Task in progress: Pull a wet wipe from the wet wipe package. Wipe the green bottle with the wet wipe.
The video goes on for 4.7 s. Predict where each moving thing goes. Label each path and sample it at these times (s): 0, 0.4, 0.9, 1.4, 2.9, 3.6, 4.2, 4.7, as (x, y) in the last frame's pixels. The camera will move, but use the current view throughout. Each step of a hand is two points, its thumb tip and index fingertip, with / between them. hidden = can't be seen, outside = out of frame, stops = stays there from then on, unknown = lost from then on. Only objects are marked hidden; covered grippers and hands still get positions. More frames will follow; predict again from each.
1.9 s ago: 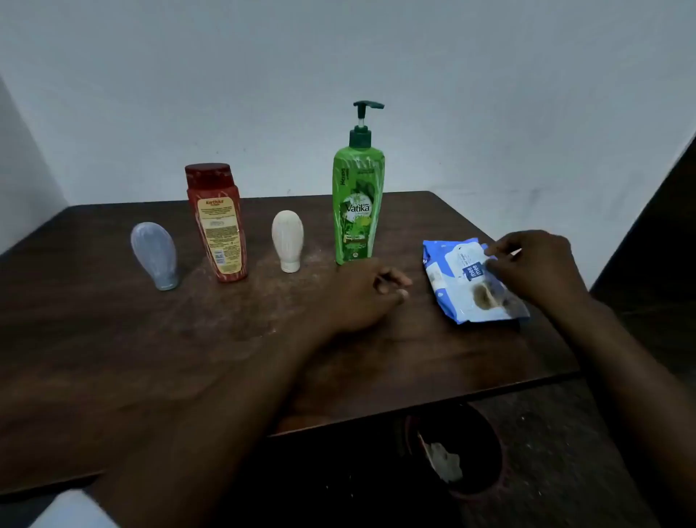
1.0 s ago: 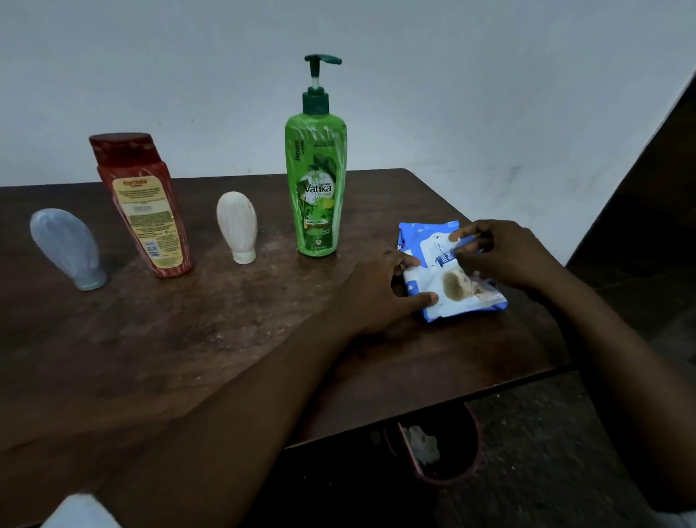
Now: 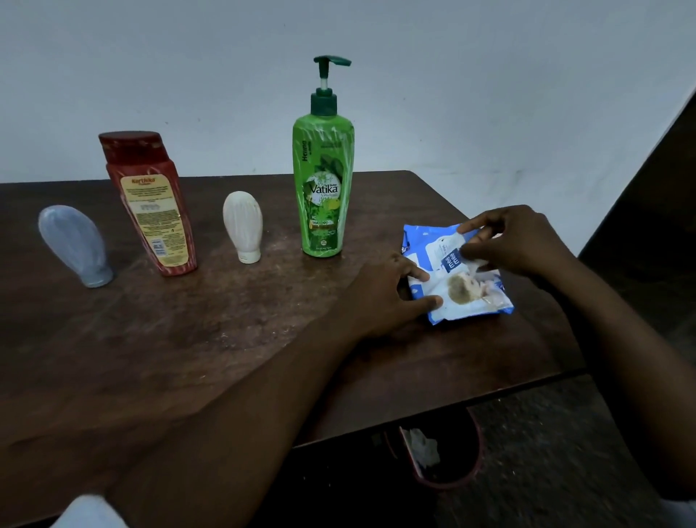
white wet wipe: hidden hidden hidden (479, 217) (341, 251) (269, 151) (256, 159) (282, 276)
green pump bottle: (323, 179) (323, 179) (323, 179) (323, 179) (316, 189) (272, 229) (269, 229) (265, 226)
left hand: (438, 299)/(426, 277) (438, 300)/(426, 278) (438, 300)/(427, 280) (438, 299)/(426, 277) (325, 113)/(322, 110) (254, 123)/(265, 134) (248, 128)/(260, 130) (229, 124)/(240, 130)
right hand: (463, 253)/(460, 235) (462, 257)/(452, 235) (465, 260)/(459, 238) (485, 191)/(468, 187) (350, 250)/(345, 228) (293, 159)/(281, 140) (272, 166)/(268, 151) (293, 287)/(288, 273)

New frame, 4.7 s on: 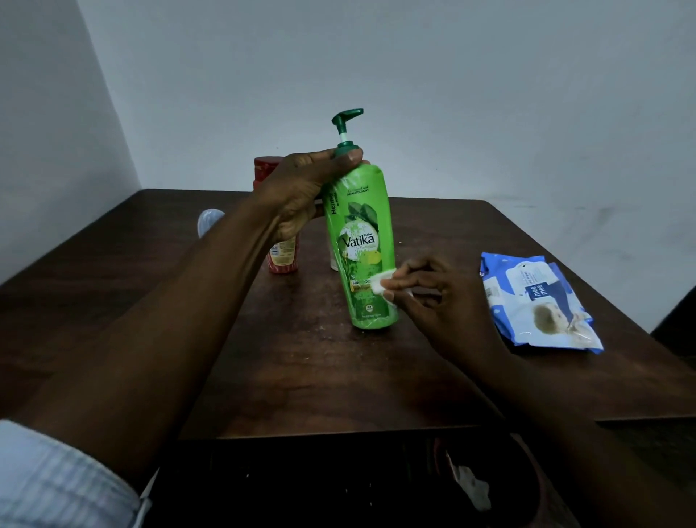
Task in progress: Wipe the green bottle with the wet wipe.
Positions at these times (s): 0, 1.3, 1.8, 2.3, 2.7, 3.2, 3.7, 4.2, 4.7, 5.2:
white wet wipe: (381, 283) (395, 179) (393, 171) (381, 177) (371, 181) (377, 176) (355, 189) (355, 280) (359, 321) (357, 255)
green pump bottle: (361, 240) (381, 245) (385, 244) (389, 244) (385, 244) (383, 243) (386, 243) stops
left hand: (355, 155)/(357, 159) (382, 155)/(393, 162) (383, 153)/(399, 150) (397, 150)/(406, 153) (387, 153)/(401, 155) (380, 150)/(394, 150) (386, 148)/(396, 152) (383, 151)/(395, 158) (386, 151)/(399, 161) (390, 149)/(402, 159)
right hand: (388, 294)/(386, 281) (406, 177)/(405, 167) (406, 178)/(401, 165) (363, 208)/(351, 200) (390, 190)/(386, 177) (389, 182)/(388, 171) (369, 196)/(365, 182) (365, 282)/(359, 276) (367, 323)/(360, 323) (370, 263)/(367, 251)

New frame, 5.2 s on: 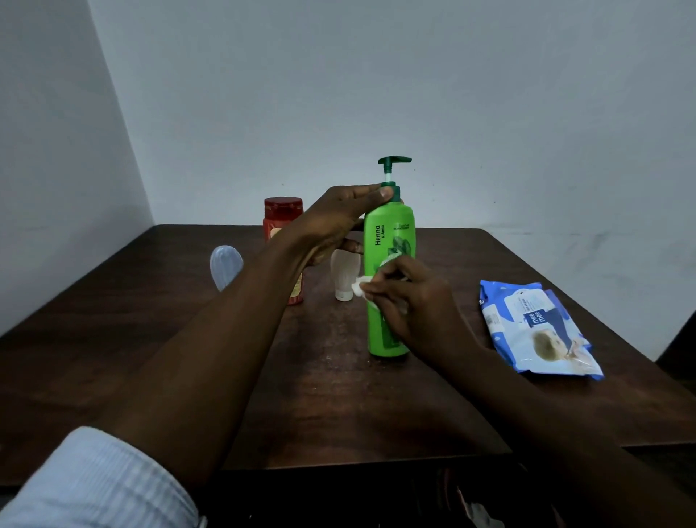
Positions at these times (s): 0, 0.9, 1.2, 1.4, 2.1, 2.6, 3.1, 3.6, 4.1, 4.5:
white wet wipe: (361, 286) (367, 291) (371, 342) (370, 350) (389, 239) (383, 263) (383, 352) (396, 308) (391, 221) (399, 313)
green pump bottle: (389, 272) (387, 271) (389, 271) (387, 271) (389, 272) (386, 271) (387, 271) (380, 270) (377, 270) (373, 270)
left hand: (389, 189)/(400, 197) (386, 188)/(401, 198) (387, 189)/(402, 200) (385, 190)/(399, 201) (388, 189)/(405, 196) (385, 189)/(401, 194) (387, 189)/(402, 196) (375, 190)/(391, 192) (370, 192)/(385, 191) (361, 193)/(374, 191)
right hand: (373, 294)/(370, 282) (376, 298)/(372, 287) (381, 348)/(373, 339) (382, 358)/(372, 348) (397, 244)/(395, 233) (391, 267)/(386, 256) (393, 354)/(384, 346) (400, 310)/(396, 299) (398, 228)/(397, 219) (404, 319)/(404, 311)

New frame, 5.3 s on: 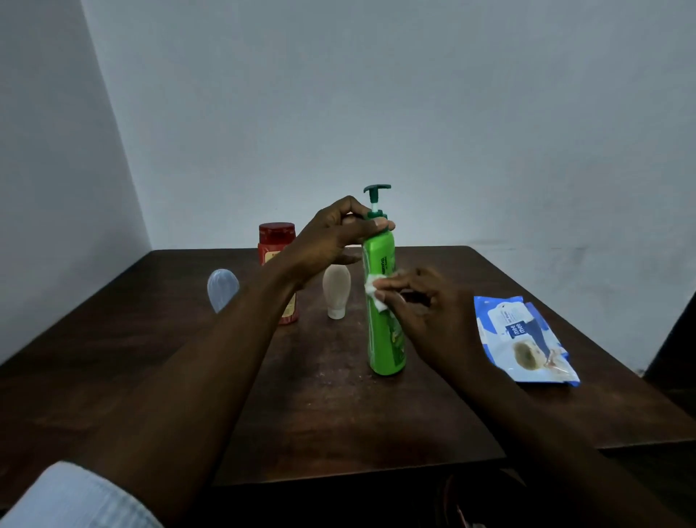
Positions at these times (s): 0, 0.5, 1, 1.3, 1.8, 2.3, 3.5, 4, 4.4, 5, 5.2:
white wet wipe: (375, 291) (386, 239) (381, 247) (377, 248) (379, 355) (392, 388) (368, 247) (378, 360) (385, 389) (383, 315) (384, 267)
green pump bottle: (383, 294) (376, 301) (372, 321) (372, 319) (363, 316) (365, 317) (372, 312) (369, 310) (371, 311) stops
left hand: (384, 223)/(372, 223) (386, 218)/(373, 220) (376, 232)/(385, 228) (371, 231)/(376, 227) (360, 231)/(358, 230) (356, 231)/(357, 231) (360, 231)/(365, 219) (360, 229)/(361, 221) (362, 229)/(362, 224) (371, 223)/(381, 220) (373, 222)/(383, 219)
right hand: (383, 292)/(379, 282) (385, 234)/(387, 227) (376, 246)/(379, 238) (375, 250)/(377, 241) (379, 370)/(378, 353) (406, 409)/(387, 383) (379, 246)/(372, 239) (391, 368)/(378, 356) (397, 394)/(386, 383) (390, 319)/(383, 309) (393, 267)/(387, 257)

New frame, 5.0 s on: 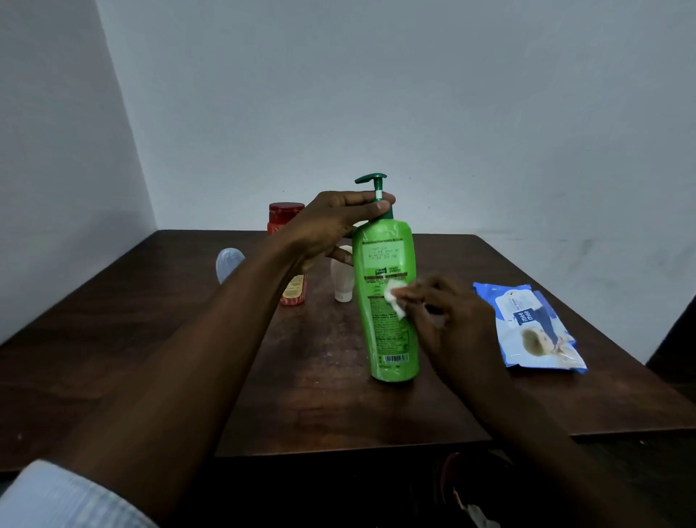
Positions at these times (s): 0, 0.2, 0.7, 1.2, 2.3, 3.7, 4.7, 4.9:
white wet wipe: (395, 296) (397, 248) (401, 230) (356, 243) (399, 235) (372, 365) (359, 254) (362, 255)
green pump bottle: (386, 293) (387, 293) (388, 292) (392, 292) (388, 292) (384, 291) (395, 310) (395, 310)
left hand: (384, 203)/(394, 201) (387, 203)/(396, 201) (384, 204)/(395, 201) (391, 205)/(394, 200) (381, 205)/(389, 199) (374, 203)/(381, 204) (379, 218)/(388, 223) (381, 218)/(386, 225)
right hand: (402, 300)/(395, 290) (405, 249)/(400, 238) (409, 226)/(403, 218) (373, 255)/(364, 246) (408, 232)/(401, 220) (387, 374)/(371, 367) (368, 247)/(362, 243) (376, 252)/(365, 246)

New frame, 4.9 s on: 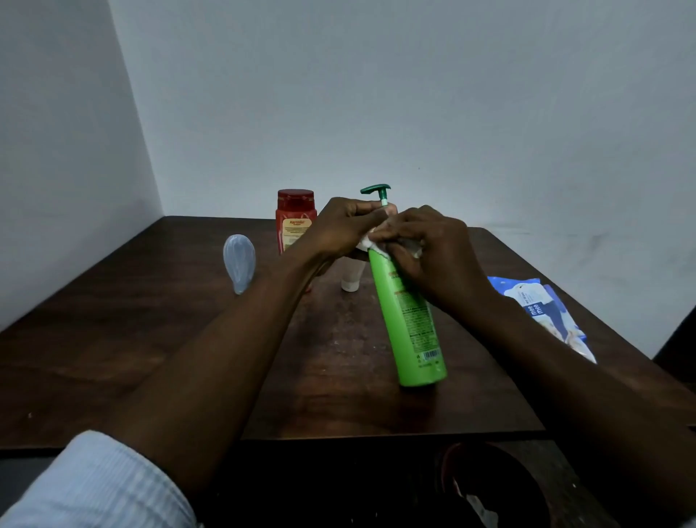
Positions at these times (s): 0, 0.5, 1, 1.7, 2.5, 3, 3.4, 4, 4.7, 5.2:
white wet wipe: (372, 244) (386, 326) (398, 375) (445, 357) (401, 369) (432, 352) (410, 349) (340, 247) (431, 349) (386, 238)
green pump bottle: (403, 300) (396, 297) (396, 295) (390, 293) (392, 293) (382, 298) (379, 298) (383, 303) (389, 288) (398, 282)
left hand: (392, 207)/(396, 215) (387, 211)/(391, 218) (387, 209)/(387, 225) (372, 207)/(376, 218) (369, 211)/(372, 219) (348, 220)/(357, 220) (347, 221)/(355, 218) (338, 226)/(351, 216) (346, 221)/(356, 208) (377, 204)/(380, 192)
right hand: (386, 241)/(376, 235) (402, 330)/(390, 323) (414, 383)/(402, 373) (445, 349)/(444, 337) (417, 379)/(410, 363) (438, 363)/(436, 344) (422, 360)/(418, 339) (343, 243)/(342, 232) (443, 354)/(436, 343) (401, 244)/(398, 228)

